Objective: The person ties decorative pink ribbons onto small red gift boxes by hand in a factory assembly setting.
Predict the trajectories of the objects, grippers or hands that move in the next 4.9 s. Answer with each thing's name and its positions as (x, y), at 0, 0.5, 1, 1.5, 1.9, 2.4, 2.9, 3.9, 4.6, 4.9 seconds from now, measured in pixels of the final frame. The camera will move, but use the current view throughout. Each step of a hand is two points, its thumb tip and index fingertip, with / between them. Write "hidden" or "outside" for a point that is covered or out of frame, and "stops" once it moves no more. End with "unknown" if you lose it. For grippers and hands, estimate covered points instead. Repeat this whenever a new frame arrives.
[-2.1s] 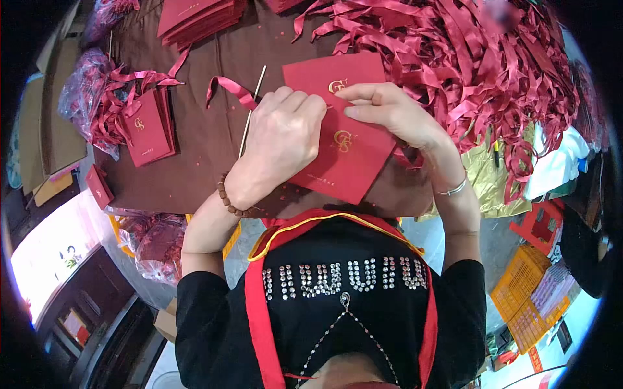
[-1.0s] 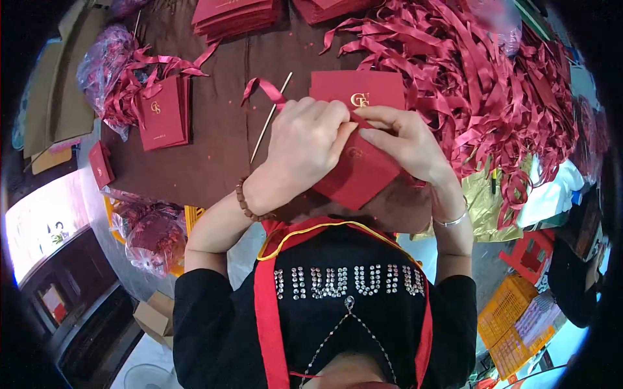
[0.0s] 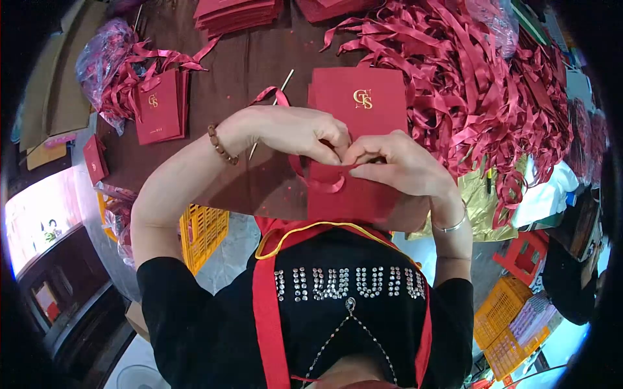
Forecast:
red paper gift bag with gold logo: (352, 193) (357, 184) (353, 162) (367, 157) (347, 131) (364, 131) (357, 133) (354, 147) (359, 166) (362, 167)
pink satin ribbon: (310, 179) (318, 168) (336, 133) (340, 100) (302, 79) (323, 85) (326, 89) (323, 102) (362, 93) (361, 93)
left hand: (335, 166)/(337, 161) (354, 142)/(353, 144) (345, 41)/(354, 49) (323, 116)/(322, 54) (301, 91)/(286, 50) (322, 95)/(315, 64) (316, 99)/(310, 69) (215, 67)/(233, 53) (370, 136)/(366, 133) (369, 135)/(364, 133)
right hand: (358, 173)/(349, 164) (366, 167)/(356, 155) (372, 140)/(359, 121) (379, 113)/(368, 97) (396, 111)/(389, 71) (396, 130)/(402, 90) (401, 121)/(410, 100) (393, 131)/(393, 113) (382, 145)/(386, 129) (381, 145)/(386, 130)

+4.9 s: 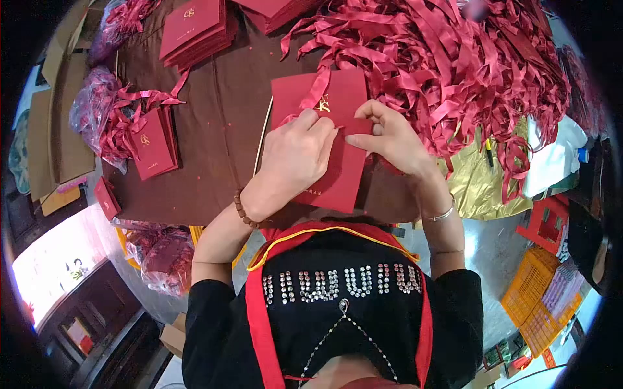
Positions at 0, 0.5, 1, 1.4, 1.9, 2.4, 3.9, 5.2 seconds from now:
red paper gift bag with gold logo: (333, 167) (342, 166) (339, 167) (336, 160) (330, 156) (323, 166) (336, 183) (293, 190)
pink satin ribbon: (313, 94) (312, 91) (281, 118) (274, 121) (287, 93) hidden (319, 162) (296, 158)
left hand: (331, 134)/(326, 133) (336, 136)/(328, 139) (330, 138)/(325, 141) (326, 139)/(320, 144) (324, 142)/(320, 133) (322, 147)/(311, 135) (316, 131)/(315, 134) (288, 27)/(295, 33)
right hand: (350, 141)/(353, 123) (352, 138)/(354, 124) (350, 134)/(353, 123) (350, 137)/(349, 128) (350, 135)/(349, 123) (343, 145)/(341, 131) (343, 158)/(337, 143) (330, 152)/(324, 148)

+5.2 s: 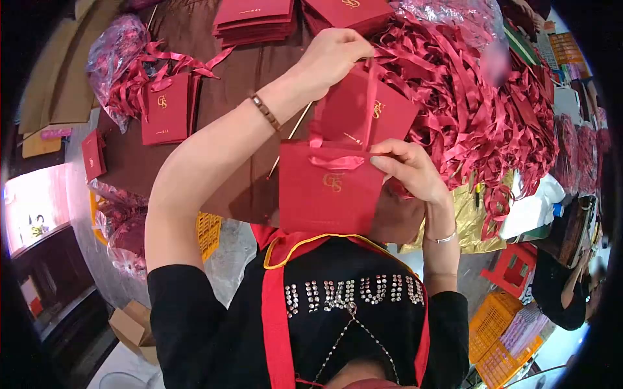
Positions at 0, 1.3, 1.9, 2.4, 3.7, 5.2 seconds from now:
red paper gift bag with gold logo: (329, 190) (355, 174) (352, 174) (349, 186) (351, 194) (357, 193)
pink satin ribbon: (339, 161) (347, 98) (357, 99) (355, 153) (358, 166) (352, 114)
left hand: (372, 48)/(373, 55) (358, 145)/(364, 134) (363, 134)/(359, 129) (336, 135)/(339, 126) (356, 161)/(364, 150) (361, 174)/(361, 168)
right hand: (373, 163)/(366, 159) (382, 137)/(376, 133) (378, 142)/(375, 136) (388, 146)/(381, 146) (382, 144)/(373, 133) (378, 159)/(372, 167)

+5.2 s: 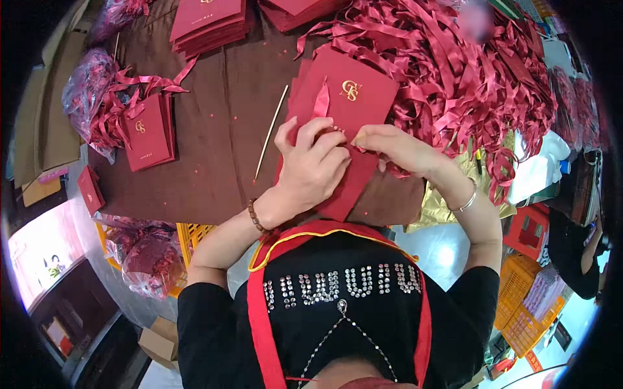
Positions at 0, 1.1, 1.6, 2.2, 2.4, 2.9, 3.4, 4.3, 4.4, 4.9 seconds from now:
red paper gift bag with gold logo: (343, 183) (339, 190) (336, 186) (333, 188) (335, 189) (336, 190) (324, 179) (308, 184) (308, 183) (290, 187)
pink satin ribbon: (322, 101) (329, 112) (332, 112) (332, 113) (332, 112) (335, 113) (325, 163) (311, 175) (312, 178) (302, 161)
left hand: (344, 162)/(342, 156) (341, 170)/(339, 165) (336, 166)/(329, 166) (335, 167)/(328, 165) (335, 168)/(331, 165) (340, 168)/(337, 166) (304, 133)/(303, 128) (295, 124)/(280, 127) (304, 134)/(287, 135) (261, 107)/(260, 110)
right hand: (358, 144)/(355, 152) (363, 164)/(353, 158) (361, 166)/(358, 167) (355, 159)/(355, 156) (356, 156)/(355, 153) (360, 164)/(360, 162) (353, 157)/(358, 157) (336, 166)/(337, 161) (334, 167)/(335, 163) (327, 171)/(327, 168)

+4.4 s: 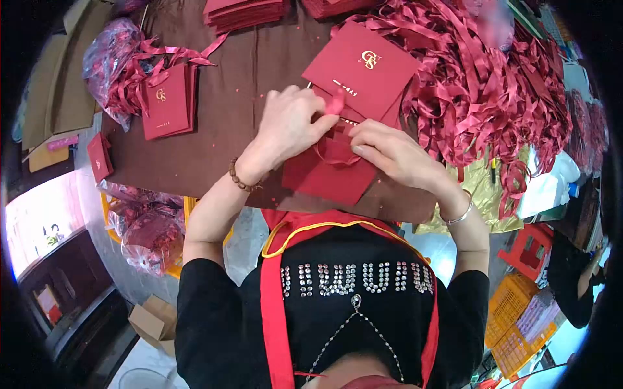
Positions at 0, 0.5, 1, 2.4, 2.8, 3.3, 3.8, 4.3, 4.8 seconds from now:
red paper gift bag with gold logo: (331, 165) (312, 167) (318, 170) (336, 37) (322, 79) (394, 96) (379, 121) (385, 113) (395, 122)
pink satin ribbon: (335, 161) (327, 143) (322, 138) (335, 2) (321, 38) (331, 48) (341, 57) stops
stack of flat red paper bags: (361, 77) (361, 77) (361, 77) (361, 102) (369, 121) (343, 101) (371, 70) stops
left hand: (333, 116)/(315, 115) (292, 85)/(292, 87) (296, 93)/(299, 92) (311, 34)/(314, 27) (296, 83)/(295, 65) (403, 164)/(413, 114) (361, 155)/(371, 131) (367, 158)/(378, 132) (391, 149)/(398, 135)
right hand: (360, 151)/(361, 149) (352, 155)/(352, 153) (342, 139)/(344, 146) (395, 101)/(417, 83) (384, 126)/(403, 97) (442, 109)/(402, 92) (403, 136)/(398, 119) (502, 80)/(510, 80) (540, 72)/(537, 67)

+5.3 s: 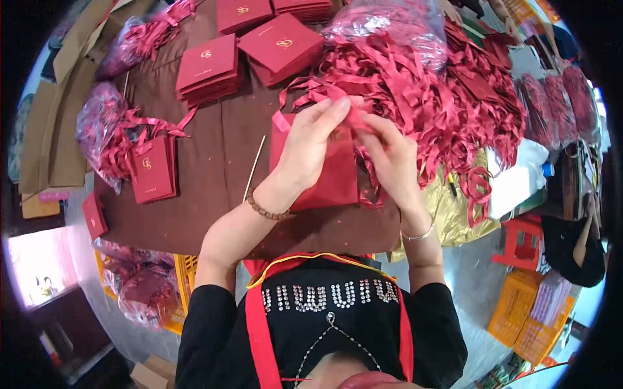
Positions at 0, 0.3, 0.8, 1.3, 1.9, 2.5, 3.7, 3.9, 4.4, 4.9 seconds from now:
red paper gift bag with gold logo: (326, 175) (326, 175) (326, 175) (308, 166) (301, 184) (296, 202) (297, 208) (298, 209) (301, 212) (300, 214)
pink satin ribbon: (281, 122) (281, 122) (281, 122) (281, 122) (282, 136) (285, 148) (282, 153) stops
pink satin ribbon: (350, 112) (302, 111) (274, 144) (250, 187) (285, 165) (284, 178) hidden hidden hidden hidden
left hand: (341, 101)/(360, 102) (229, 68)/(245, 62) (188, 121)/(194, 112) (232, 138)/(243, 135) (280, 172)/(284, 164) (278, 182)/(279, 176) (287, 188)/(283, 186) (286, 187)/(284, 185) (291, 190)/(290, 191) (293, 191)/(288, 191)
right hand: (364, 131)/(363, 114) (364, 160)/(354, 153) (357, 164)/(346, 150) (333, 145)/(327, 135) (312, 167)/(312, 153) (310, 180)/(307, 173) (308, 184)/(300, 178) stops

